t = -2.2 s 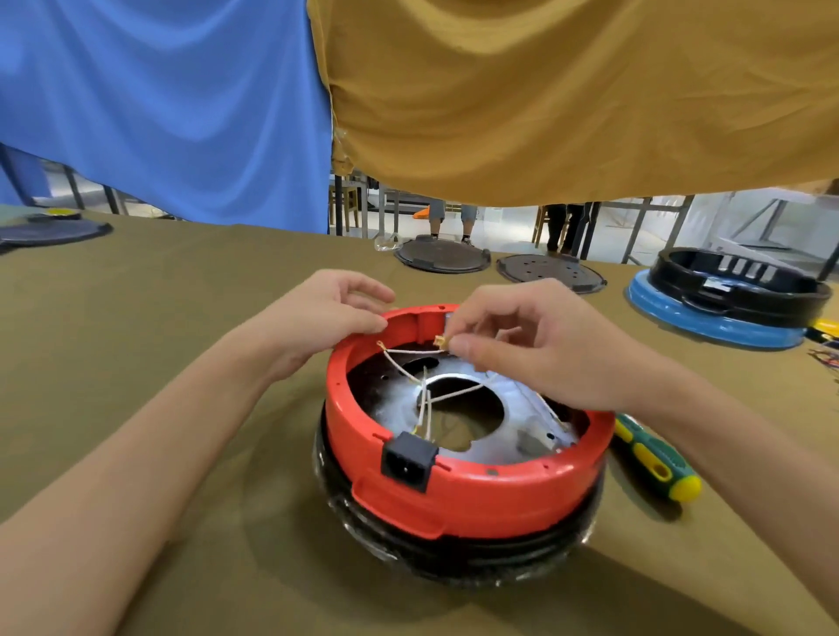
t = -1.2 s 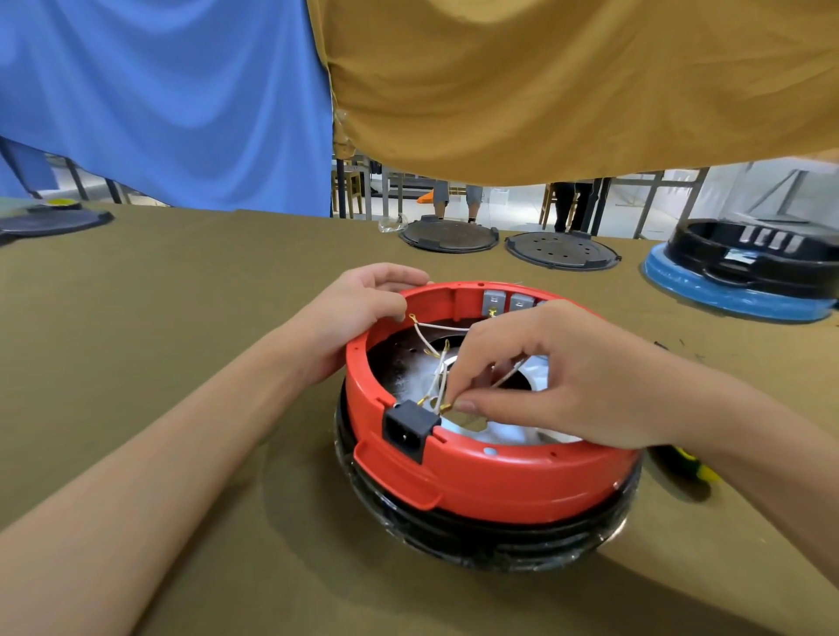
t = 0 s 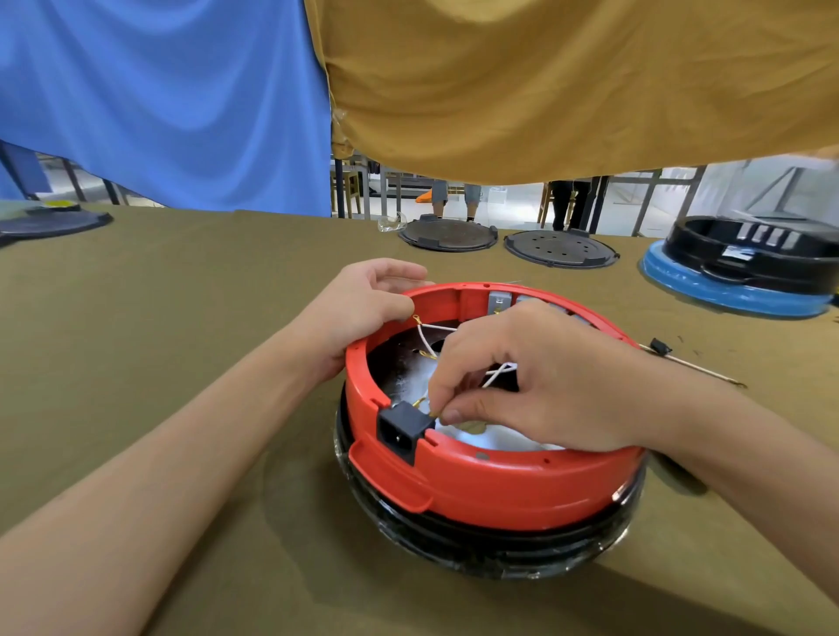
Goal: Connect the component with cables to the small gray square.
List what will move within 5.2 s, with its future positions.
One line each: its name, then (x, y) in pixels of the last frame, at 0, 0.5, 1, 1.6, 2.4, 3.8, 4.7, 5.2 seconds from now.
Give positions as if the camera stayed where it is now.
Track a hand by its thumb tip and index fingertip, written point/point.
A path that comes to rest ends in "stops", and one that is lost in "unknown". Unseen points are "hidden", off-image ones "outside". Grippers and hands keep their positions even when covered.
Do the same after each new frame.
red and black round cooker base: (490, 426) (493, 425) (454, 428) (465, 441) (497, 455) (497, 455) (504, 457) (514, 463)
white wire with brass terminals: (484, 383) (520, 442) stops
short white wire with brass terminals: hidden hidden (638, 344) (632, 304) (502, 312) (493, 301) (503, 351) (522, 364)
left hand: (398, 320)/(426, 282) (397, 323)/(427, 288) (393, 317)/(432, 282) (417, 316)/(434, 291) (461, 295)/(472, 279) (487, 322)/(483, 318) (429, 307)/(456, 302) (429, 310)/(452, 302)
right hand: (445, 411)/(436, 417) (545, 284)/(535, 286) (634, 336)/(643, 342) (642, 267)/(640, 281) (527, 280)/(515, 278) (509, 299)/(488, 287) (488, 338)/(495, 322) (490, 349)/(499, 368)

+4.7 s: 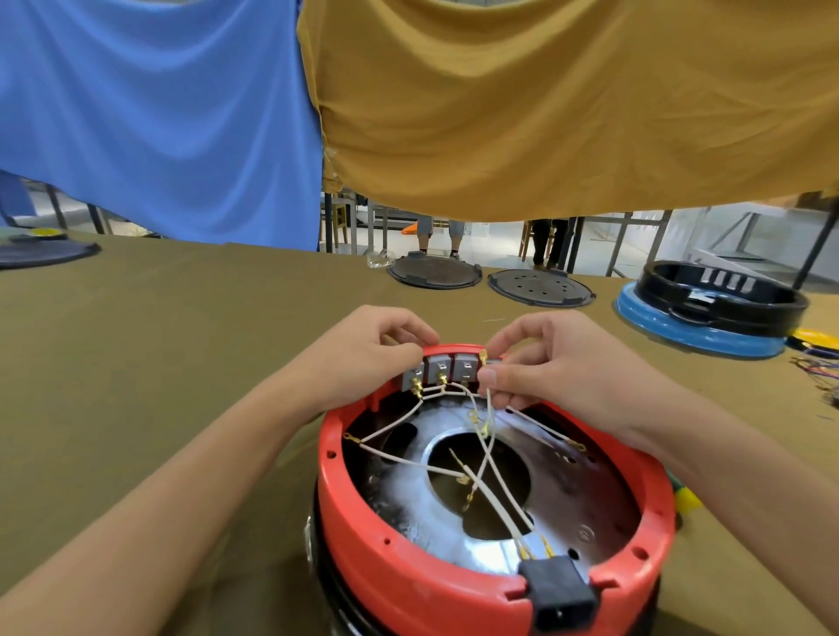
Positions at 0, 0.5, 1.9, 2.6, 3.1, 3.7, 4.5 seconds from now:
red and black round cooker base: (490, 496) (500, 502) (508, 519) (509, 521) (511, 524) (501, 513) (484, 497)
short white wire with brass terminals: (489, 393) (504, 405) (485, 416) hidden hidden (480, 411) (486, 397)
left hand: (419, 349)/(445, 345) (420, 352)/(441, 344) (427, 364)/(436, 363) (432, 362)/(439, 362) (431, 364)/(439, 364) (431, 356)/(442, 348) (438, 372)/(453, 346)
right hand: (476, 381)/(482, 365) (476, 390)/(485, 408) (467, 402)/(478, 405) (457, 389)/(480, 415) (462, 380)/(479, 395) (473, 375)/(475, 394) (480, 370)/(480, 350)

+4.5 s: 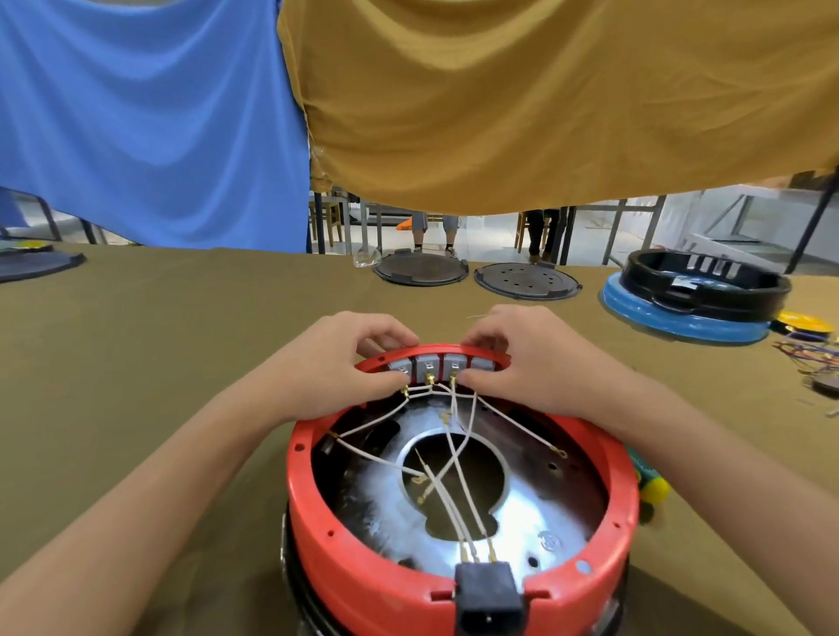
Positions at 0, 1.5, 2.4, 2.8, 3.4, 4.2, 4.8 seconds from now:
red and black round cooker base: (459, 496) (458, 501) (435, 500) (435, 489) (441, 489) (445, 479) (449, 489)
white jumper cable with several brass connectors: (597, 383) (597, 383) (597, 383) (581, 386) (579, 330) (546, 266) (437, 290)
left hand: (411, 373)/(425, 346) (406, 373)/(419, 358) (402, 373)/(406, 348) (384, 357)/(409, 342) (394, 356)/(412, 339) (394, 353)/(413, 344) (383, 290)/(389, 289)
right hand: (453, 369)/(456, 348) (460, 346)/(442, 351) (570, 308)/(551, 310) (560, 389)/(584, 380) (557, 330)/(565, 317) (569, 263)/(557, 242) (443, 303)/(444, 271)

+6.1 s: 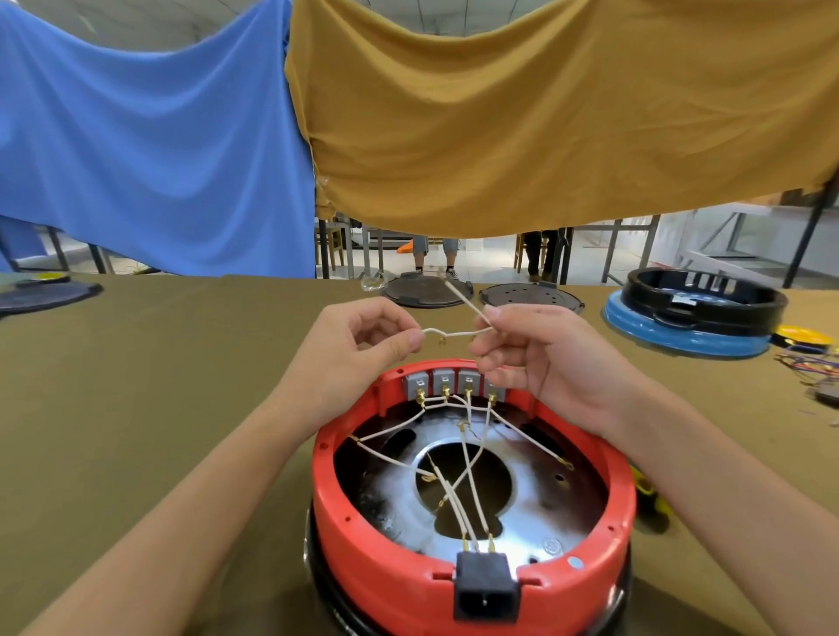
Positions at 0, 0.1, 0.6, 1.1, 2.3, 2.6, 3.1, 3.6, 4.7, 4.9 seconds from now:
white jumper cable with several brass connectors: (465, 333) (461, 343) (474, 343) (462, 361) (457, 392) stops
left hand: (422, 336)/(420, 336) (427, 346)/(425, 339) (436, 361)/(439, 346) (441, 362)/(429, 341) (415, 387)/(425, 365) (422, 387)/(426, 365) (422, 386)/(431, 365) (430, 395)/(442, 389) (437, 398)/(437, 401) (436, 399)/(436, 402)
right hand: (485, 317)/(471, 327) (465, 336)/(460, 335) (445, 352)/(430, 333) (440, 358)/(436, 360) (429, 390)/(429, 399) (421, 391)/(427, 399) (418, 390)/(425, 392) (449, 393)/(457, 379) (441, 400)/(448, 388) (441, 400)/(447, 391)

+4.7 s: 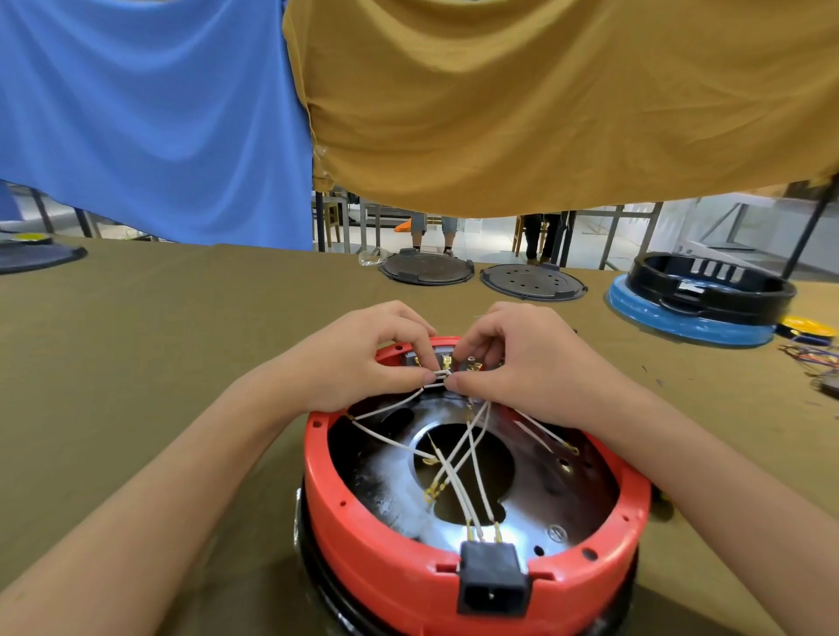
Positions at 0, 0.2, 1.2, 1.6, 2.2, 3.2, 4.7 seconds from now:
left hand: (439, 375)/(439, 379) (438, 377)/(438, 380) (439, 373)/(439, 379) (444, 371)/(445, 345) (448, 364)/(450, 332) (462, 384)/(467, 377) (469, 376)/(461, 377)
right hand: (443, 378)/(450, 366) (443, 378)/(449, 369) (444, 370)/(446, 365) (445, 367)/(449, 317) (440, 365)/(446, 332) (468, 376)/(473, 385) (471, 368)/(478, 381)

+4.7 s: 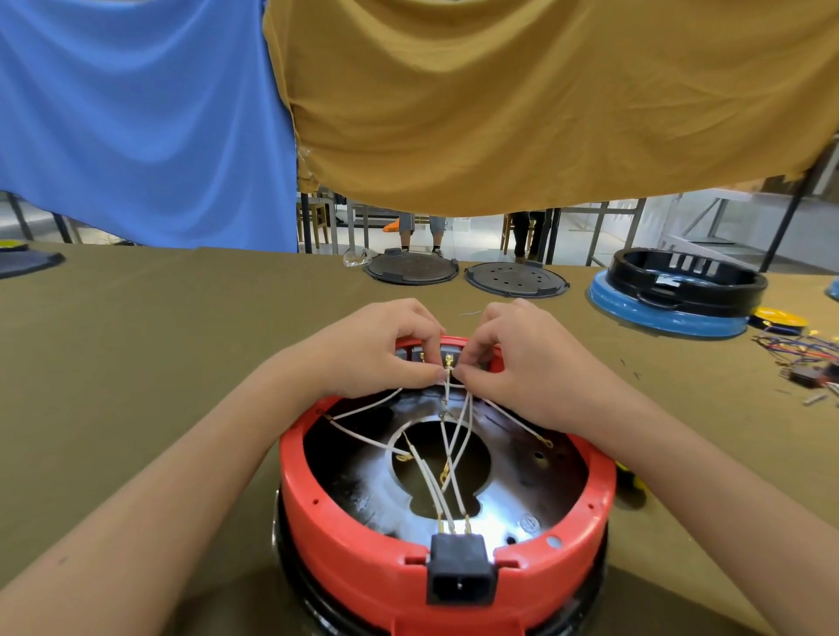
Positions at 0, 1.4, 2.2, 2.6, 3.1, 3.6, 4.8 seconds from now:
left hand: (449, 374)/(441, 374) (441, 366)/(449, 331) (437, 372)/(473, 360) (449, 374)/(468, 375) stops
right hand: (450, 365)/(457, 379) (448, 360)/(459, 376) (481, 353)/(480, 354) (468, 377)/(477, 365) (462, 376)/(472, 373) (461, 373)/(467, 369) (458, 375)/(464, 376)

